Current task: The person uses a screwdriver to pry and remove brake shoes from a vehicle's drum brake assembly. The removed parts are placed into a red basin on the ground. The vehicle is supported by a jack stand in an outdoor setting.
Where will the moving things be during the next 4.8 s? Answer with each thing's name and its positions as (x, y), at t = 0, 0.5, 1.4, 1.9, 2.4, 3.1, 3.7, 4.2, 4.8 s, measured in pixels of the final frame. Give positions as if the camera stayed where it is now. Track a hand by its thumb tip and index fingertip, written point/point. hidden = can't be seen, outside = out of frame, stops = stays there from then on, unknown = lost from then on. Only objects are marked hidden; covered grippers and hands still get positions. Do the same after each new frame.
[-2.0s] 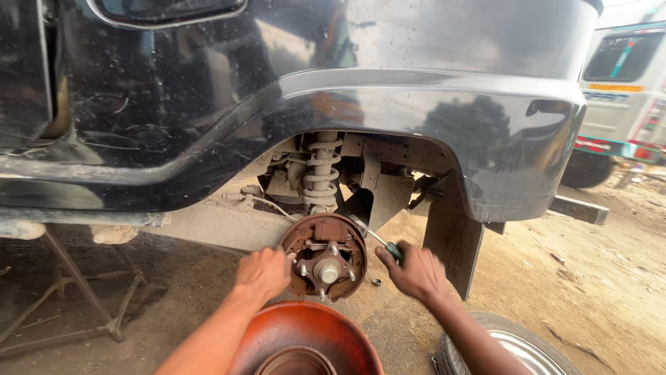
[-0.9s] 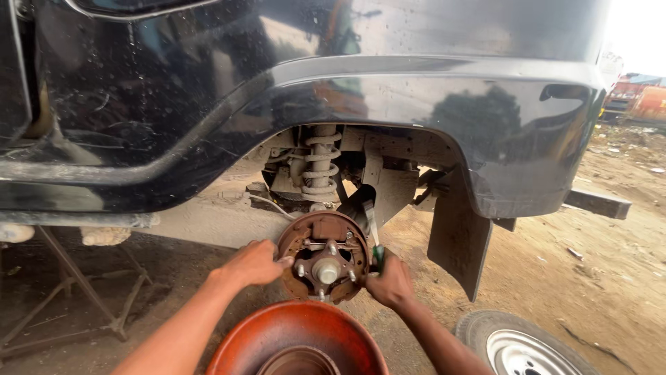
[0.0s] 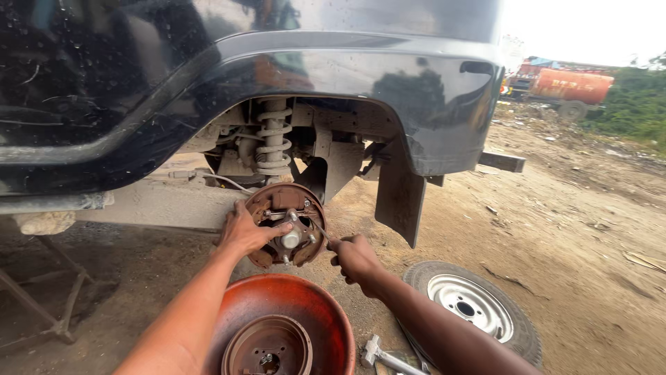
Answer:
green-handled screwdriver: (327, 239) (323, 234) (319, 235) (318, 235) (320, 234) (345, 235) (340, 234) (311, 229) (335, 212)
left hand: (292, 229)/(236, 199) (290, 228)/(234, 199) (289, 228)/(234, 199) (288, 228)/(233, 199) (291, 229)/(235, 200) (281, 220)/(233, 192) (273, 219)/(253, 191) (249, 232)/(240, 204) (260, 225)/(237, 207)
right hand: (332, 240)/(332, 255) (332, 237)/(326, 248) (327, 242)/(322, 251) (323, 239)/(320, 250) (327, 242)/(327, 255) (350, 240)/(353, 240) (329, 241)/(344, 240) (328, 234)/(321, 225) (325, 235)/(332, 224)

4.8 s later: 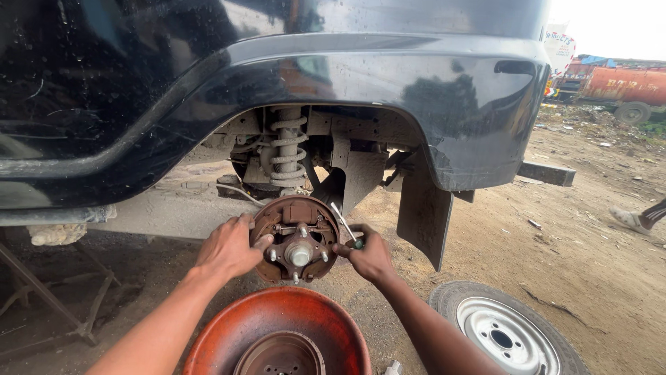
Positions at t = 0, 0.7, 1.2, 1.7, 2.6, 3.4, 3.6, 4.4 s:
green-handled screwdriver: (349, 229) (332, 230) (346, 229) (355, 239) (349, 242) (346, 246) (346, 246) (340, 257)
left hand: (268, 242)/(247, 223) (254, 250)/(246, 236) (250, 255)/(242, 230) (277, 247)/(256, 224) (279, 246)/(254, 226) (277, 246)/(252, 223) (275, 244)/(251, 220) (279, 249)/(251, 218)
right hand: (337, 254)/(345, 241) (338, 252)/(341, 239) (336, 255)/(355, 236) (364, 251)/(360, 238) (356, 251)/(351, 240) (347, 256)/(348, 243) (346, 255)/(345, 241) (335, 260)/(334, 244)

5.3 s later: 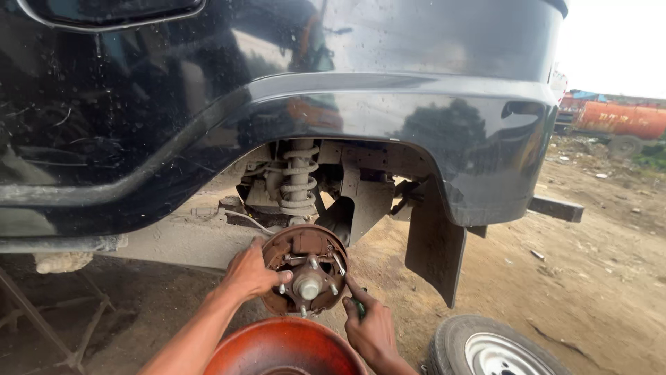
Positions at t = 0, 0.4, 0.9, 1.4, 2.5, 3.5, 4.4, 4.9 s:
green-handled screwdriver: (349, 283) (344, 282) (346, 283) (352, 281) (289, 288) (311, 265) (292, 290) (288, 284)
left hand: (291, 277)/(261, 241) (288, 279)/(262, 245) (288, 276)/(259, 245) (283, 276)/(258, 245) (272, 259)/(255, 245) (285, 309)/(257, 308) (286, 293)/(265, 301) (265, 246)/(252, 235)
right hand: (347, 299)/(347, 274) (338, 294)/(340, 268) (342, 300)/(343, 274) (355, 297)/(355, 274) (289, 297)/(296, 285) (314, 286)/(325, 275) (292, 299)/(307, 295) (287, 293)/(301, 294)

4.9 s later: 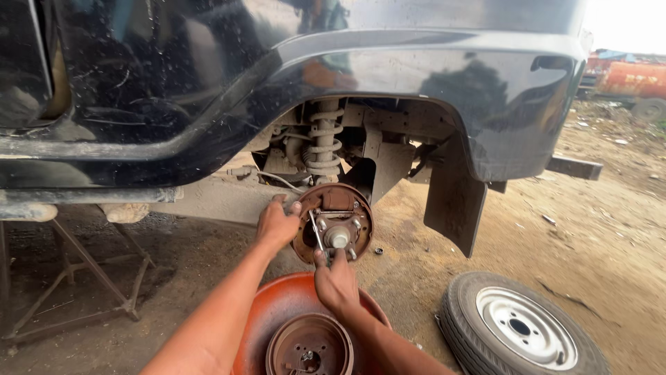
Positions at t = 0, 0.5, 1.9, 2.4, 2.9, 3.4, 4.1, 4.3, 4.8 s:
green-handled screwdriver: (319, 241) (318, 239) (306, 238) (301, 237) (298, 239) (301, 237) (321, 201) (320, 214) (363, 241)
left hand: (297, 207)/(283, 198) (307, 230)/(294, 200) (300, 218)/(294, 203) (302, 219)/(294, 205) (300, 218)/(293, 205) (300, 217)/(289, 202) (302, 215)/(294, 205) (292, 234)/(288, 228) (287, 228)/(288, 225)
right hand: (319, 247)/(332, 250) (320, 248)/(326, 263) (295, 254)/(304, 259) (282, 250)/(291, 260) (283, 252)/(285, 256) (290, 244)/(290, 258) (308, 204)/(293, 217) (307, 224)/(298, 235) (370, 251)/(382, 260)

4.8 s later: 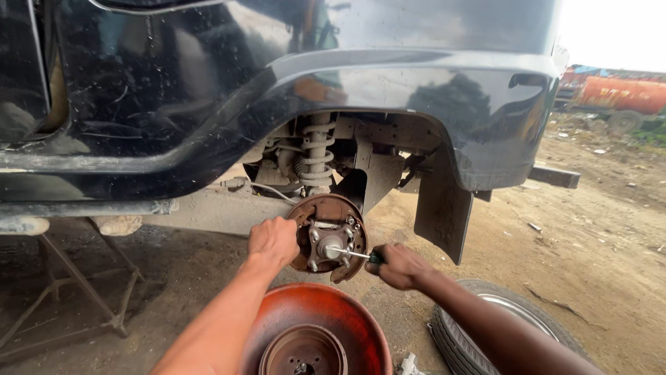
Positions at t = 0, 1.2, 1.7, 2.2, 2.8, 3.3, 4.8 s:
green-handled screwdriver: (360, 255) (391, 248) (383, 244) (385, 273) (379, 311) (355, 331) (351, 329)
rusty brake shoe with adjuster strut: (298, 231) (293, 239) (278, 258) (243, 289) (260, 366) (309, 356) (290, 352)
left hand: (284, 243)/(285, 240) (275, 253)/(277, 259) (273, 257)/(267, 276) (235, 292)/(230, 303) (255, 346)/(249, 359) (308, 343)/(297, 360) (304, 315)/(303, 328)
right hand: (367, 265)/(378, 273) (381, 256)/(388, 268) (374, 254)/(381, 266) (383, 283)/(394, 289) (383, 325)/(396, 330) (367, 335)/(367, 340) (371, 324)/(361, 319)

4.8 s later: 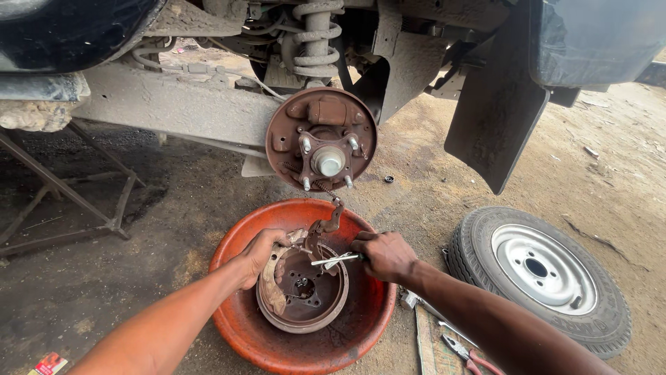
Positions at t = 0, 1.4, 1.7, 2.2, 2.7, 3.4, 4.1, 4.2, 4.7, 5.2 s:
green-handled screwdriver: (343, 258) (341, 224) (354, 238) (372, 237) (374, 234) (374, 222) (358, 223) (359, 223) (357, 224) (343, 226)
rusty brake shoe with adjuster strut: (267, 277) (303, 274) (307, 290) (322, 271) stops
left hand: (287, 240)/(284, 254) (315, 238)/(318, 250) (321, 253)/(323, 268) (333, 235)/(336, 244) (342, 238)/(342, 244) (339, 238)/(340, 245) (344, 219)/(337, 243) (345, 217)/(335, 243) (338, 224)/(339, 239) (331, 224)/(339, 238)
right hand: (366, 254)/(355, 249) (337, 246)/(336, 236) (346, 248)/(340, 251) (357, 237)/(352, 240) (361, 238)/(355, 240) (363, 233)/(362, 234) (346, 242)/(360, 252) (351, 240)/(359, 245) (344, 244)/(354, 244) (338, 251)/(347, 241)

